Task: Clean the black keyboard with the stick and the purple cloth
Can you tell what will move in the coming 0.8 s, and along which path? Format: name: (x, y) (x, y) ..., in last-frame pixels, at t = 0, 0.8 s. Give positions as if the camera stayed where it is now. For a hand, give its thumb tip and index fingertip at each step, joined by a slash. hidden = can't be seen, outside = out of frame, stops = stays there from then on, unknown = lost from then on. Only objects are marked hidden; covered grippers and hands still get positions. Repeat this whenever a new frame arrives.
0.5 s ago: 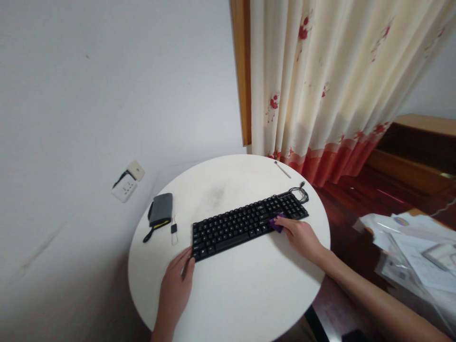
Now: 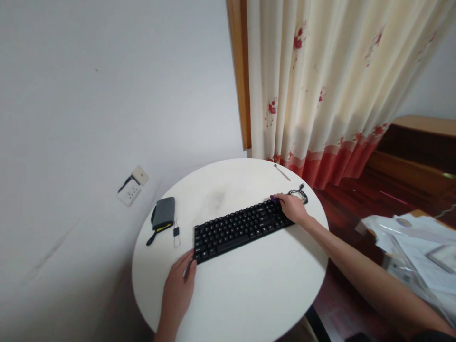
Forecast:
right hand: (282, 200)/(274, 197) (291, 205)/(281, 201)

